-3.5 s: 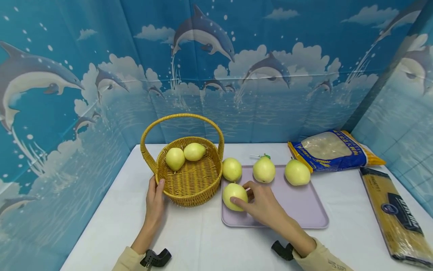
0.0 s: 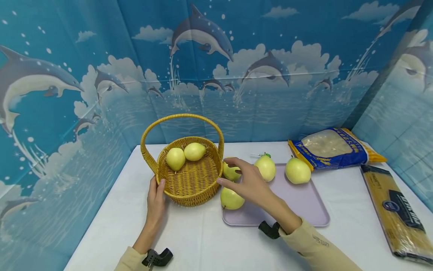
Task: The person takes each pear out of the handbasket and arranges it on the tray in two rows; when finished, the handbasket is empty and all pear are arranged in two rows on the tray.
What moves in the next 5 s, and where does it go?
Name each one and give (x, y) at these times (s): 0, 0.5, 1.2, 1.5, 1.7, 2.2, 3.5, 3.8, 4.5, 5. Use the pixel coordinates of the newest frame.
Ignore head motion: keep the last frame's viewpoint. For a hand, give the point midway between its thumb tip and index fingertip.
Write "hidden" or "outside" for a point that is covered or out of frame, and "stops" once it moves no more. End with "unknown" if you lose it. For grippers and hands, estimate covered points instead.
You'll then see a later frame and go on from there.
yellow pear: (175, 158) (175, 158) (175, 158) (175, 158) (175, 158) (175, 159) (173, 160) (172, 163) (173, 171) (173, 172)
right hand: (227, 170) (212, 164) (194, 155) (188, 152) (185, 151) (184, 152) (178, 159) (177, 161) (176, 168) (175, 171)

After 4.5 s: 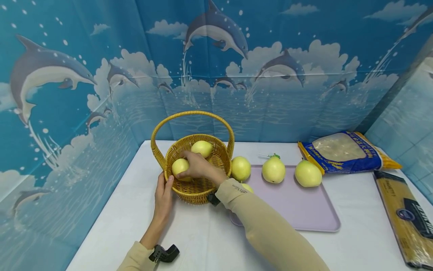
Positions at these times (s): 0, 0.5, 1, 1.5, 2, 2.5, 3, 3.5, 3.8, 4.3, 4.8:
yellow pear: (181, 169) (181, 170) (184, 167) (198, 165) (217, 164) (249, 172) (276, 187) (282, 199) stops
right hand: (184, 166) (184, 168) (188, 165) (199, 164) (219, 163) (251, 168) (279, 181) (284, 192) (285, 194) stops

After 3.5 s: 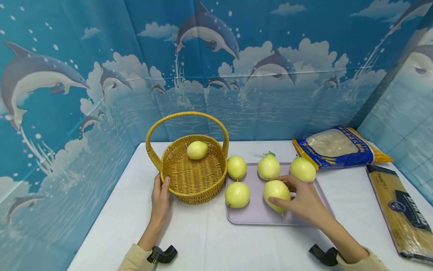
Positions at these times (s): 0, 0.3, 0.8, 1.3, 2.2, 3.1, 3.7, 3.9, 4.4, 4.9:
right hand: (279, 189) (280, 191) (281, 193) (282, 193) (282, 193) (287, 188) (291, 174) (284, 173) (261, 169) (233, 166)

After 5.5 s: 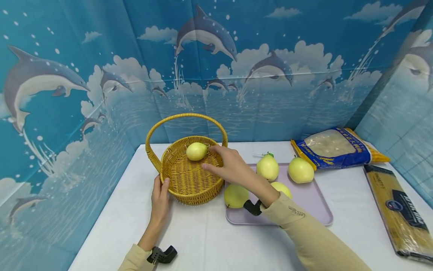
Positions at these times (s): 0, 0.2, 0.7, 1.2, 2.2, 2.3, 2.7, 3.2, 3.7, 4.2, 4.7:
yellow pear: (197, 151) (197, 151) (197, 151) (196, 151) (195, 151) (195, 151) (195, 153) (195, 160) (195, 161) (194, 163) (199, 160)
right hand: (212, 157) (208, 154) (201, 147) (199, 145) (200, 147) (199, 148) (199, 151) (198, 159) (199, 160) (199, 162) (203, 161)

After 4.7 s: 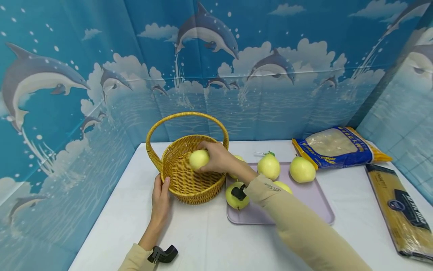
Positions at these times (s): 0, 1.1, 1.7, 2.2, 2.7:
yellow pear: (200, 160) (253, 166) (304, 173) (318, 190) hidden
right hand: (204, 160) (255, 166) (305, 171) (321, 186) unknown

